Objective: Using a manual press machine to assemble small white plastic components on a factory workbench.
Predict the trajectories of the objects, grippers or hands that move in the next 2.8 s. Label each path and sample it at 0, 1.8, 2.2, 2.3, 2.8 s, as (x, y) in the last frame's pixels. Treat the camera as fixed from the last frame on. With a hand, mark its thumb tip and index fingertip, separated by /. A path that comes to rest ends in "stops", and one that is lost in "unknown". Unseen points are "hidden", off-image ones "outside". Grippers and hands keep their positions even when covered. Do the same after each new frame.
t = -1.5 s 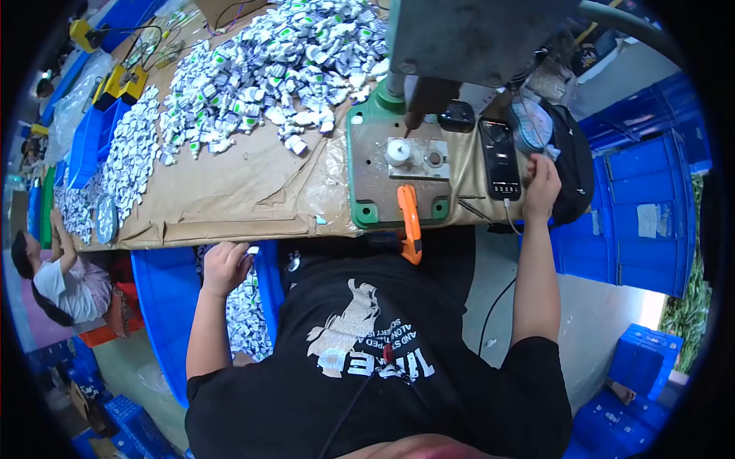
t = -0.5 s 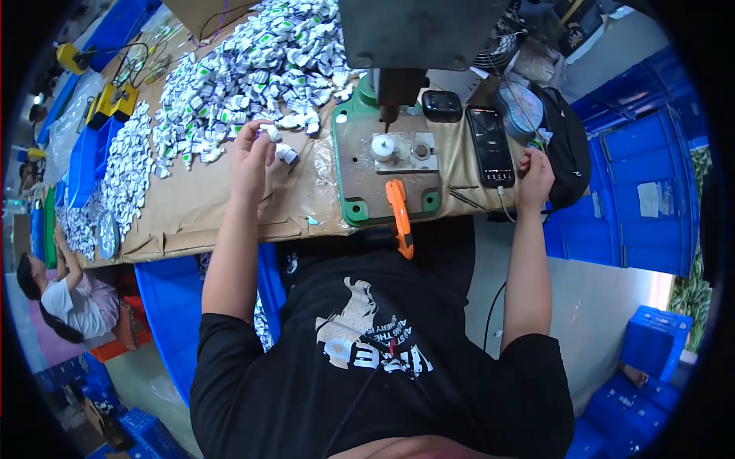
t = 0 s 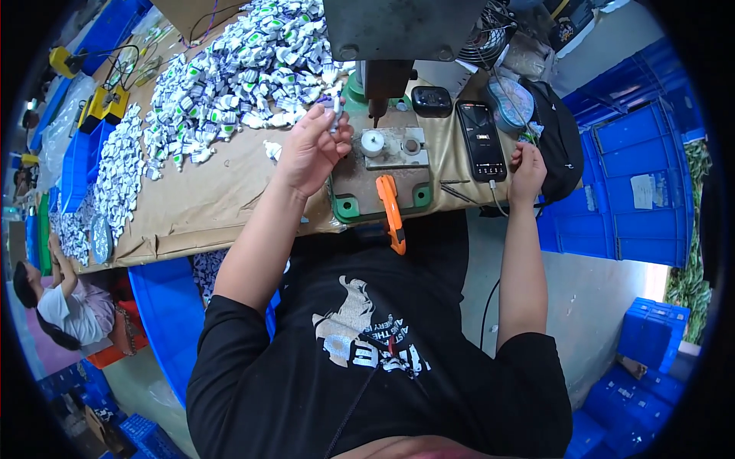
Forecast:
small white plastic component: (336, 115) (380, 139) (376, 141) (347, 162) hidden
left hand: (329, 108)/(341, 101) (385, 145)/(373, 133) (378, 152)/(367, 139) (348, 166)/(344, 155) (263, 177)/(251, 187)

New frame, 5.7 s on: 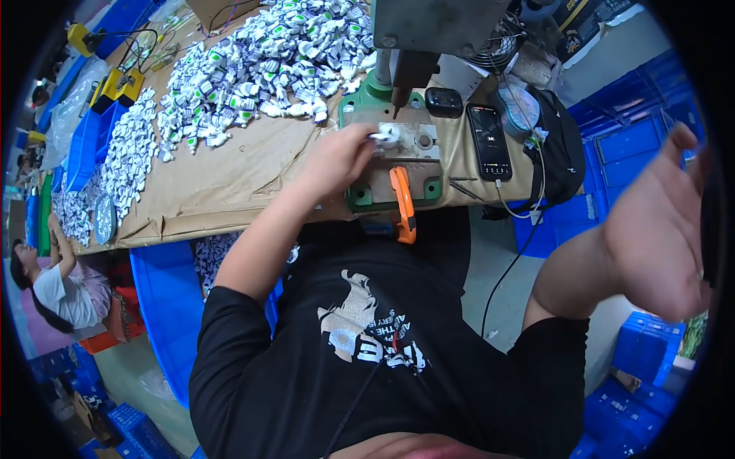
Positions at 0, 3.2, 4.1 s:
left hand: (370, 146)/(369, 134) (366, 149)/(361, 137) (316, 123)/(312, 104)

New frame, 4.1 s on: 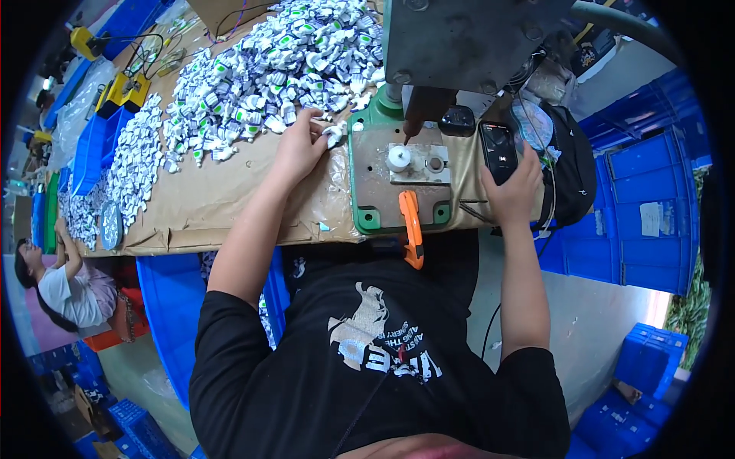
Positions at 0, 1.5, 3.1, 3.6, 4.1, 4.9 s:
small white plastic component: (334, 134) (332, 126) (407, 150) (411, 151) (329, 185) hidden
left hand: (324, 138)/(319, 117) (335, 137)/(327, 126) (409, 154)/(395, 154) (410, 158)/(402, 151) (328, 193)/(328, 181) (354, 192)/(350, 142)

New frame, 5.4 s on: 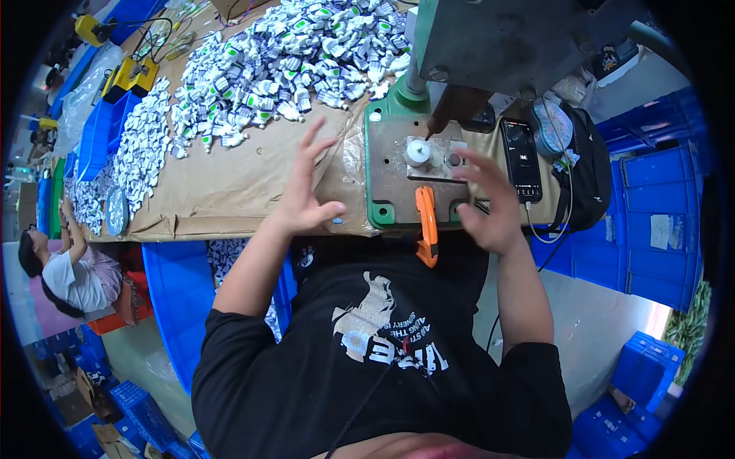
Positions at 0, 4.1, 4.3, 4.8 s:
small white plastic component: hidden (425, 147) (301, 185) hidden
left hand: (347, 211)/(338, 138) (422, 156)/(413, 145) (304, 178)/(299, 182) (322, 118)/(317, 103)

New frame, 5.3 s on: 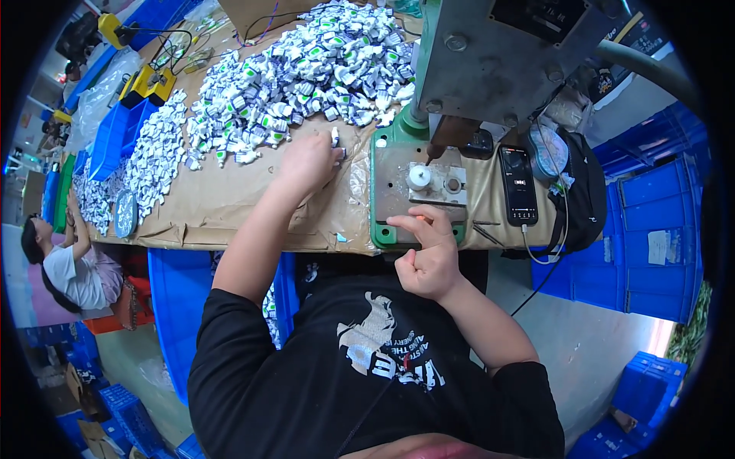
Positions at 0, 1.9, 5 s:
small white plastic component: (335, 138) (414, 177) hidden
small white plastic component: (347, 132) (347, 132) (376, 191)
left hand: (336, 152)/(327, 144) (405, 180)/(401, 174) (373, 197)/(373, 186)

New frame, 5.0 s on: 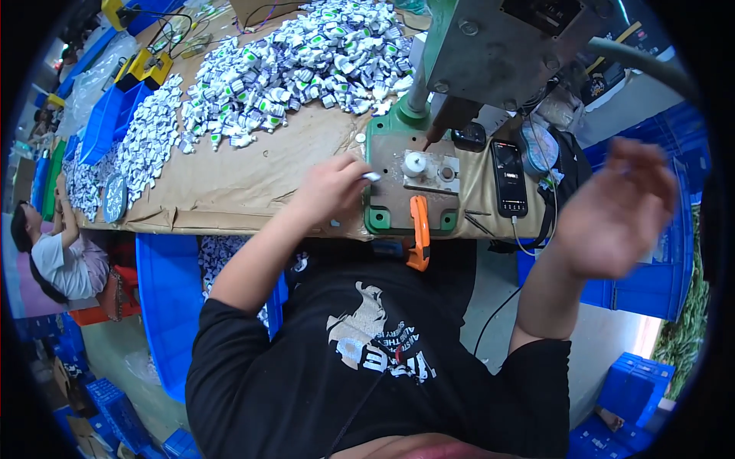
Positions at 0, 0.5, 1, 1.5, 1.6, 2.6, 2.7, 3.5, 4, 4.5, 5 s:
small white plastic component: hidden hidden hidden (329, 123) (326, 128) (388, 139) (413, 150) (410, 156) (407, 149) (414, 155) (415, 156)
small white plastic component: hidden hidden hidden (347, 128) (344, 133) (336, 140) stops
left hand: (366, 183)/(366, 173) (291, 140)/(294, 120) (363, 103)/(336, 101) (343, 125)/(326, 122) (339, 130)/(325, 126) (392, 139)/(392, 137) (410, 148)/(401, 156) (409, 161)/(408, 148) (416, 155)/(404, 149) (416, 156)/(402, 160) (414, 159)/(400, 160)
right hand: (653, 230)/(665, 169) (362, 255)/(361, 242) (363, 249)/(366, 241) (410, 223)/(413, 234) (441, 200)/(441, 218) (539, 159)/(521, 180) (586, 155)/(557, 169) (681, 196)/(656, 195) (500, 167)/(524, 154) (494, 187)/(524, 169) (492, 174)/(520, 155)

